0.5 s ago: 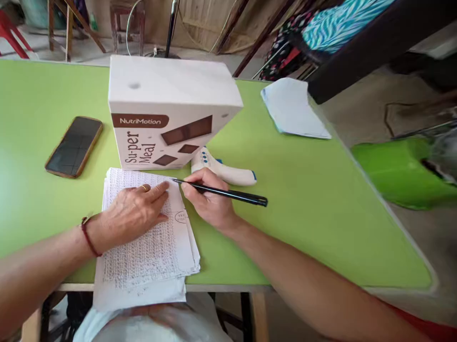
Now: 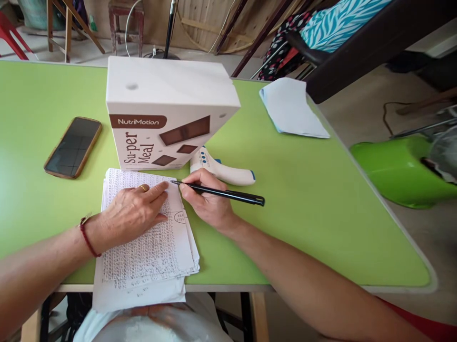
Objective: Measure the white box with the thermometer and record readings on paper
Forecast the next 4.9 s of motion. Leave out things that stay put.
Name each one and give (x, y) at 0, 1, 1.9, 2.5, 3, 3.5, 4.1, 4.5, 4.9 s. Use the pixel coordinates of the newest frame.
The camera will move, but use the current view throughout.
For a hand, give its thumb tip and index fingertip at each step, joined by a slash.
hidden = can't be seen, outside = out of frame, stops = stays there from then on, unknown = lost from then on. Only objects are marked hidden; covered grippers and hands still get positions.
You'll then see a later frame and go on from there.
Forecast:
white NutriMotion box: (168, 116) (168, 116) (168, 116) (168, 116) (168, 116) (169, 115) (170, 114) (180, 113) (185, 140)
white and blue infrared thermometer: (218, 170) (218, 170) (218, 170) (218, 170) (218, 170) (218, 170) (214, 165) (338, 168) (238, 186)
black pen: (219, 192) (222, 192) (225, 191) (225, 191) (195, 223) (159, 228) (170, 241) stops
left hand: (162, 215)/(160, 198) (163, 216)/(161, 199) (162, 217)/(160, 199) (163, 216)/(160, 199) (165, 203)/(161, 197) unknown
right hand: (182, 185)/(186, 191) (184, 185)/(187, 190) (187, 183)/(191, 188) (186, 184)/(192, 190) (193, 192)/(183, 195) (182, 204)/(174, 206) (217, 176)/(215, 159) (245, 198)/(262, 158) (207, 222)/(199, 197)

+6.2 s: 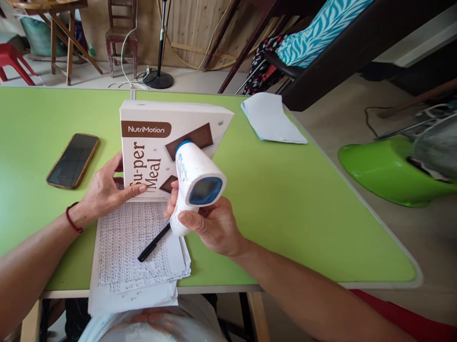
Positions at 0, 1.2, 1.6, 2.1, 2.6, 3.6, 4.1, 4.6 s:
white NutriMotion box: (170, 150) (157, 131) (150, 133) stops
white and blue infrared thermometer: (193, 185) (220, 173) (203, 175) (202, 177) (206, 177) stops
black pen: (156, 241) (156, 241) (156, 241) (156, 241) (244, 196) (202, 200) stops
left hand: (151, 190)/(142, 161) (141, 178)/(128, 153) (134, 170)/(118, 142) (122, 164)/(95, 146) (149, 197)/(149, 192) (158, 216)/(157, 199) stops
right hand: (176, 216)/(173, 199) (192, 207)/(195, 185) (204, 187)/(198, 170) (202, 191)/(195, 175) (193, 199)/(191, 205) (173, 195)/(175, 198) stops

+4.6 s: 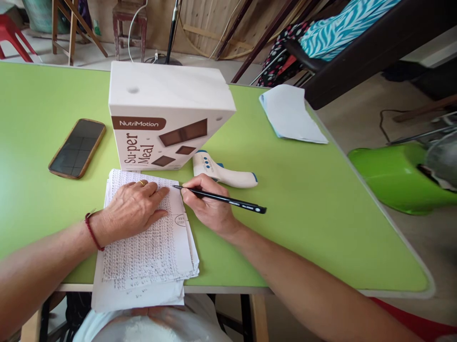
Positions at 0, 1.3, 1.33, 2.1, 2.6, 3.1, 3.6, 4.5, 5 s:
white NutriMotion box: (167, 118) (167, 118) (167, 118) (167, 118) (167, 118) (167, 118) (167, 118) (166, 163) (153, 178)
white and blue infrared thermometer: (219, 173) (219, 173) (219, 173) (219, 173) (219, 173) (219, 173) (219, 173) hidden (193, 237)
black pen: (221, 199) (225, 196) (225, 196) (224, 197) (225, 196) (225, 220) (175, 222) stops
left hand: (164, 211)/(164, 193) (163, 211)/(163, 192) (163, 211)/(163, 192) (163, 212)/(164, 192) (163, 211)/(163, 193) (164, 211)/(164, 192) (167, 200)/(168, 189) (139, 164)/(133, 141) (132, 187)/(120, 164)
right hand: (184, 189)/(186, 195) (188, 188)/(190, 194) (188, 188)/(190, 194) (188, 188)/(190, 194) (188, 189)/(192, 194) (197, 194)/(192, 199) (202, 201)/(197, 198) (309, 292)/(269, 225) (160, 262)/(161, 248)

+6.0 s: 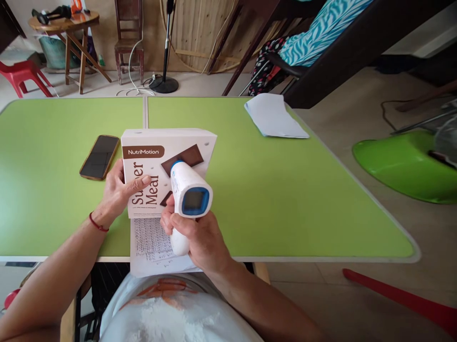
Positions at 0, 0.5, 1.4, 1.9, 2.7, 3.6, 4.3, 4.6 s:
white NutriMotion box: (165, 172) (150, 148) (154, 144) stops
white and blue infrared thermometer: (187, 199) (232, 170) (224, 172) stops
black pen: (183, 206) (183, 206) (181, 207) (238, 181) (222, 187) stops
left hand: (151, 178)/(140, 166) (139, 171)/(123, 141) unknown
right hand: (168, 218)/(170, 217) (209, 201)/(207, 190) (204, 199)/(198, 200) (201, 183)/(204, 181) (196, 183)/(197, 187) stops

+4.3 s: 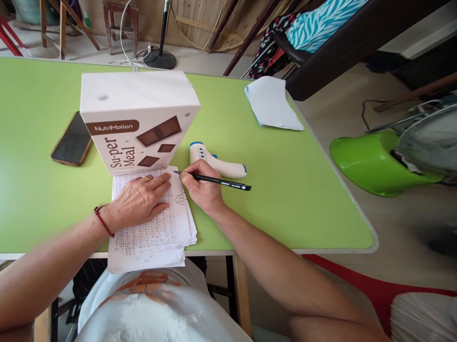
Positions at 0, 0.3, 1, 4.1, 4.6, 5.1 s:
black pen: (214, 181) (213, 181) (215, 179) (173, 202) stops
left hand: (166, 203)/(168, 186) (166, 204)/(168, 186) (167, 203)/(168, 186) outside outside (116, 173)/(103, 126)

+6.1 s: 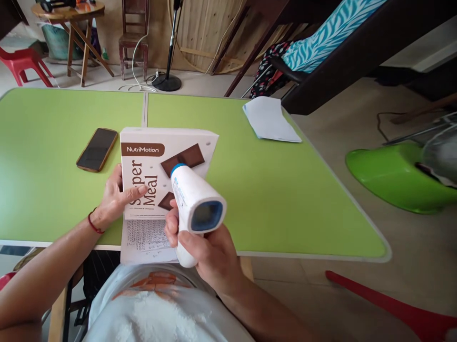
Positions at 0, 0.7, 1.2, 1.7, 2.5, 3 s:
white NutriMotion box: (164, 173) (167, 173) (169, 172) (169, 119) (166, 138) (168, 136)
white and blue infrared thermometer: (194, 209) (188, 204) (191, 206) (246, 174) (202, 172) (202, 172)
black pen: (180, 201) (180, 201) (180, 201) (180, 201) (180, 201) (235, 192)
left hand: (146, 188)/(138, 173) (149, 191)/(138, 171) (150, 192)/(139, 169) (152, 154)/(139, 127) (152, 166)/(142, 137) (152, 180)/(145, 145)
right hand: (176, 232)/(174, 222) (170, 225)/(171, 217) (167, 228)/(170, 208) (214, 201)/(218, 179) (204, 192)/(196, 188) (198, 192)/(202, 192)

